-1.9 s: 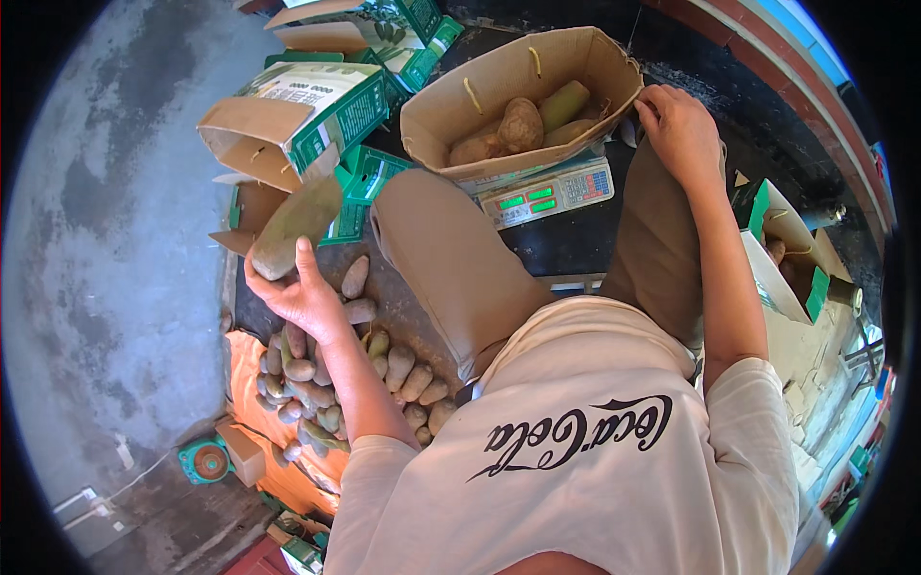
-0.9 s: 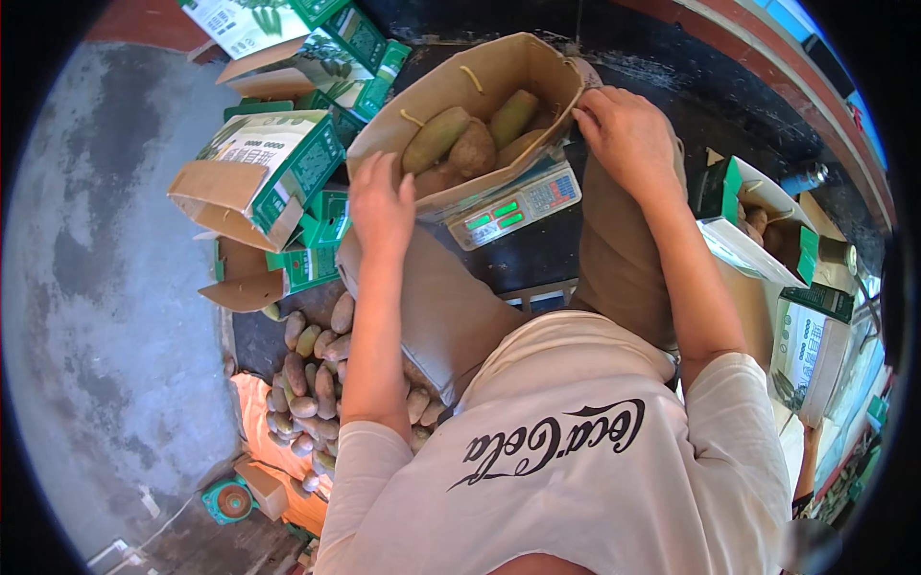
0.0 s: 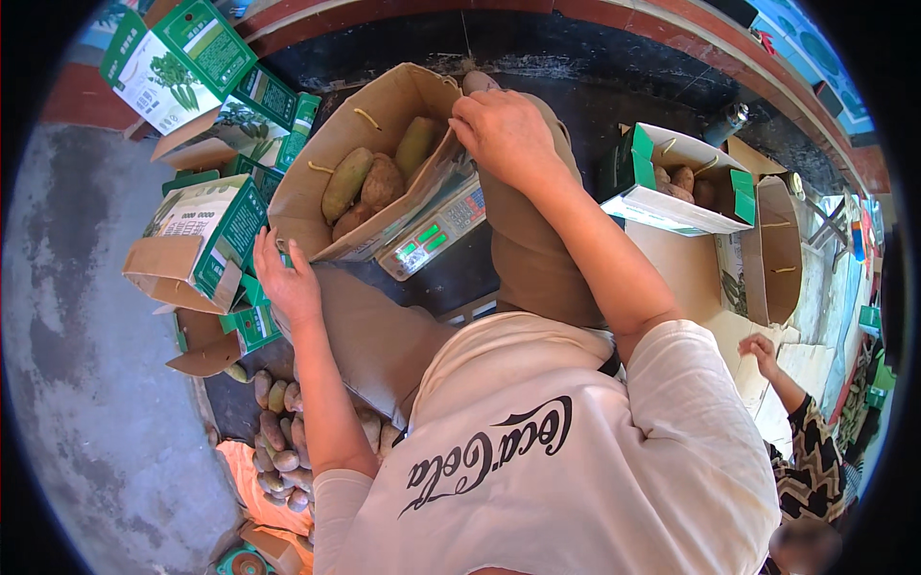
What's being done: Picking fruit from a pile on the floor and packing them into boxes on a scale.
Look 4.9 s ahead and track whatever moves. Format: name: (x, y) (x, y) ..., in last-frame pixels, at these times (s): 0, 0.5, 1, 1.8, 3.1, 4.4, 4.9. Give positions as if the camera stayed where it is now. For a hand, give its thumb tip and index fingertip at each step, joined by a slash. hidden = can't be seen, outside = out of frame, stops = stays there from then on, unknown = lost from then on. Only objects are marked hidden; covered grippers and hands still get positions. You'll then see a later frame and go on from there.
open cardboard box with yellow handles: (368, 167) (367, 168) (367, 168) (367, 168) (356, 174) (667, 253) (675, 253)
green and white fruit carton: (676, 184) (688, 191) (690, 267) (694, 295) hidden hidden hidden
left hand: (294, 242)/(277, 230) (258, 294)/(238, 282) (247, 298)/(231, 287) (263, 296)/(252, 287) (366, 253)/(357, 244) (644, 126)/(645, 115) (430, 126)/(429, 116)
right hand: (460, 123)/(469, 119) (611, 130)/(615, 120) (676, 202)/(678, 198) (685, 269)/(691, 260) (373, 113)/(374, 108) (723, 285)/(728, 289) (787, 214)/(802, 196)

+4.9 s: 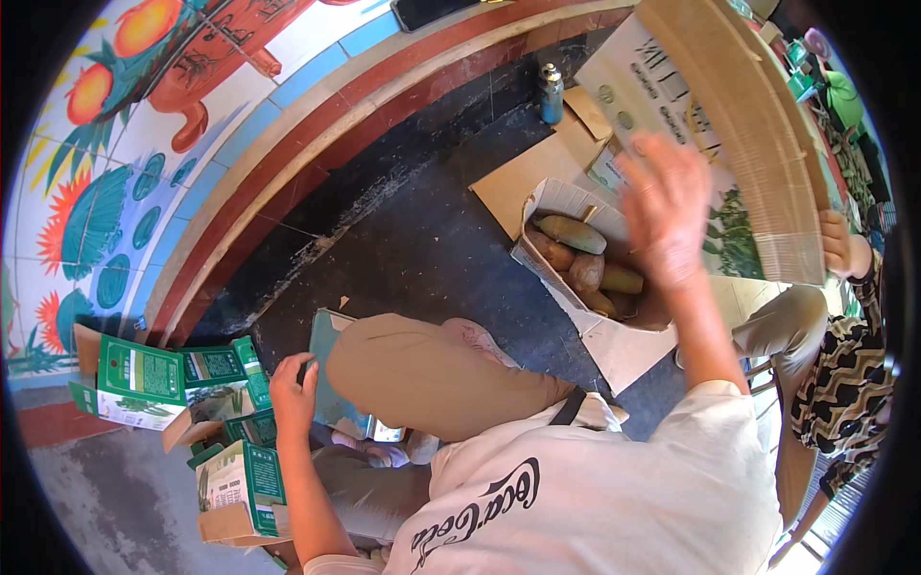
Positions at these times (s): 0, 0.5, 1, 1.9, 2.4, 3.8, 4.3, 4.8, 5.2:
cardboard box with green flaps: (712, 144) (642, 208) (372, 228) (313, 381) (304, 402) (311, 400) stops
left hand: (317, 368)/(311, 360) (307, 407)/(301, 402) (277, 462)/(271, 458) (267, 481)/(265, 478) (249, 472)/(247, 467) (284, 538)/(279, 530) (282, 474)/(288, 462) (304, 470)/(290, 461) (340, 476)/(312, 470)
right hand: (635, 189)/(634, 161) (649, 210)/(652, 188) (414, 254)/(398, 219) (344, 388)/(333, 381) (317, 389)/(306, 380) (344, 442)/(323, 441) (351, 445)/(333, 442) (350, 442)/(332, 439) (330, 424)/(301, 424)

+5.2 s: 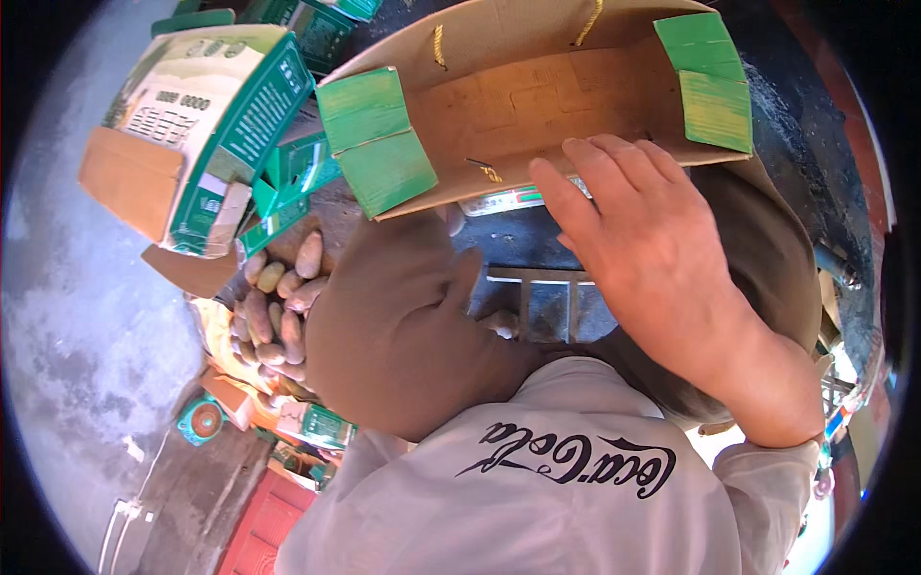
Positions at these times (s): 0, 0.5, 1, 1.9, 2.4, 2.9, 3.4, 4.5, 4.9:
long brown fruit: hidden (219, 299) (517, 85) (494, 137) stops
oval brown fruit: hidden hidden hidden hidden hidden hidden hidden (501, 90) (588, 87)
left hand: (480, 299)/(439, 238) (266, 342)/(214, 319) (498, 131)/(454, 42) (360, 253)/(356, 251) (526, 285)/(511, 291) (458, 325)/(444, 327) (394, 323)/(370, 316) (486, 93)/(459, 54) (318, 239)/(318, 230)
right hand: (595, 237)/(557, 173) (554, 194)/(547, 184) (528, 206)/(514, 183) (553, 203)/(541, 187) (563, 218)/(559, 194) (569, 204)/(557, 185) (553, 200)/(541, 183) (517, 220)/(502, 189) (505, 195)/(498, 184)

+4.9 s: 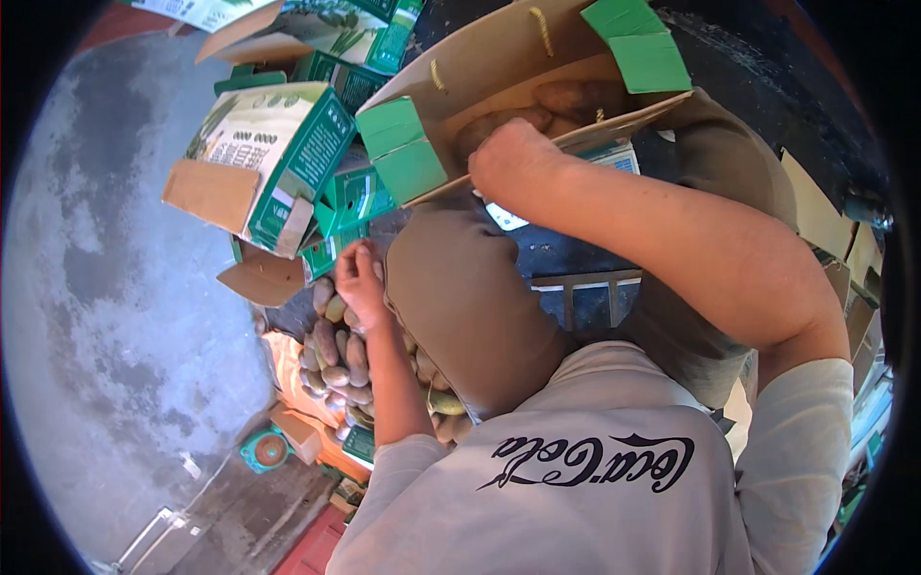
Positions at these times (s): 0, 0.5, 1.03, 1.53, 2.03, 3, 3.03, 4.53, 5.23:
slender green fruit: hidden hidden (516, 370) (512, 375) (473, 354) (348, 281) (333, 274) (491, 113) (491, 113)
left hand: (368, 253)/(368, 247) (520, 298)/(521, 291) (564, 301)/(563, 295) (547, 362)/(546, 356) (555, 336)/(550, 334) (370, 318)/(339, 314) (349, 312)/(316, 309) (471, 356)/(470, 358) (563, 360)/(552, 345)
right hand: (504, 187)/(499, 181) (528, 163)/(517, 158) (536, 157)/(517, 147) (547, 153)/(524, 140) (547, 152)/(531, 143) (527, 178)/(514, 167) (526, 179)/(514, 168) (528, 143)/(512, 136) (546, 149)/(511, 125)

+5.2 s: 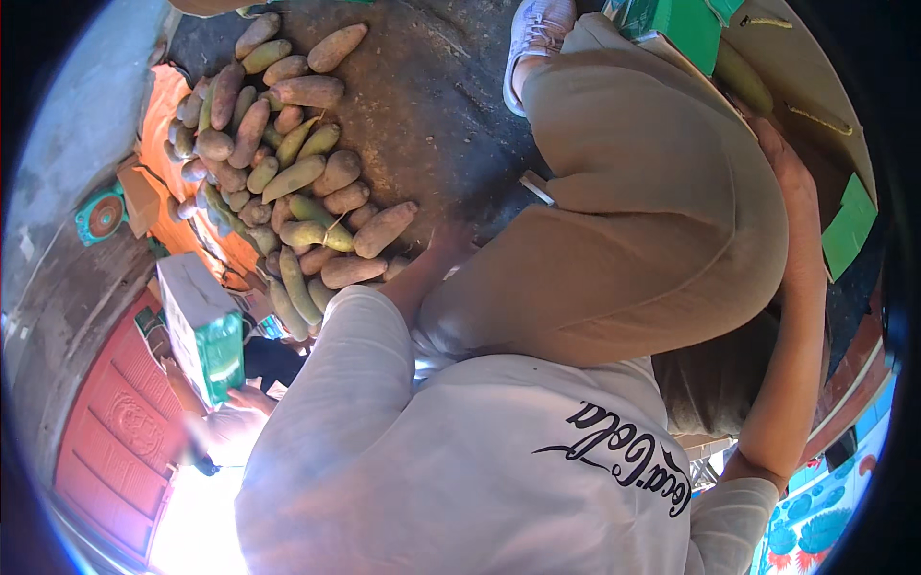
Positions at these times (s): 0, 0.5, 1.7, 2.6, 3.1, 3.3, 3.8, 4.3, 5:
thick green fruit: hidden hidden hidden hidden (400, 164) (371, 102) outside (763, 90) (763, 90)
pale tan fruit: hidden hidden (417, 268) (422, 222) hidden hidden hidden hidden (360, 94)
oblong pinkish-brown fruit: (384, 230) (384, 230) (384, 230) (384, 230) (384, 230) (384, 230) (384, 230) (384, 230) (426, 158)
left hand: (481, 253)/(476, 228) (462, 268)/(470, 256) (496, 268)/(497, 263) (449, 249)/(452, 238) (423, 193)/(395, 167) (370, 120)/(329, 113) unknown
right hand: (753, 163)/(753, 112) (756, 155)/(755, 126) (767, 161)/(765, 137) (757, 157)/(754, 115) (739, 145)/(748, 122) (739, 144)/(741, 125) (731, 150)/(735, 127) (738, 152)/(740, 136) (735, 158)/(746, 120)

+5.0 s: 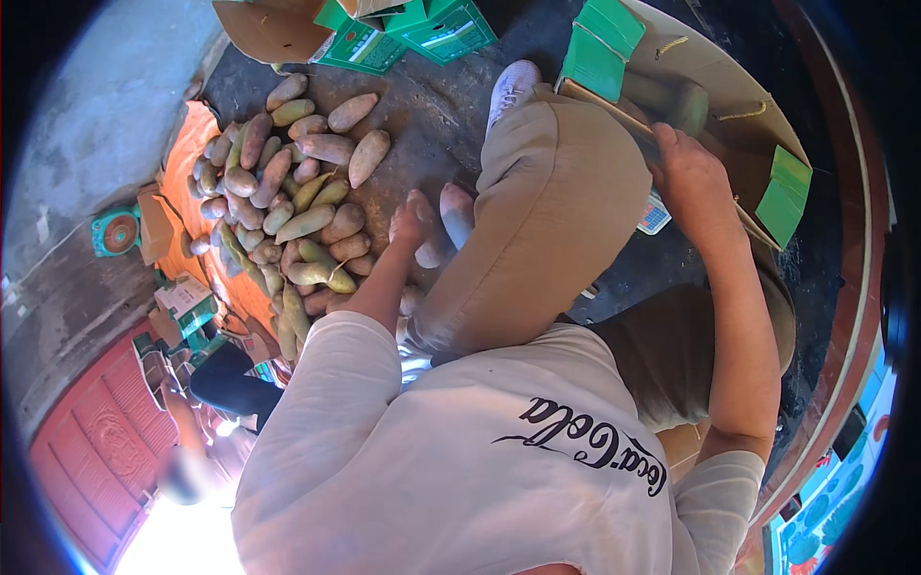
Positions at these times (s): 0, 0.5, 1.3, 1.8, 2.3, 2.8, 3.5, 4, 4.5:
large reddish-brown fruit: (430, 247) (430, 247) (430, 247) (430, 247) (414, 230) (553, 19) (668, 77) stops
oblong pinkish-brown fruit: (420, 213) (380, 197) stops
light green fruit: hidden hidden (390, 234) (383, 244) (394, 247) (416, 255) (416, 255) (416, 255) (375, 244)
left hand: (432, 223)/(417, 201) (439, 211)/(422, 185) (431, 216)/(422, 195) (438, 246)/(433, 232) (409, 237)/(399, 217) (500, 54)/outside (623, 42)/(628, 14) (425, 192)/(419, 177) (428, 232)/(428, 212)

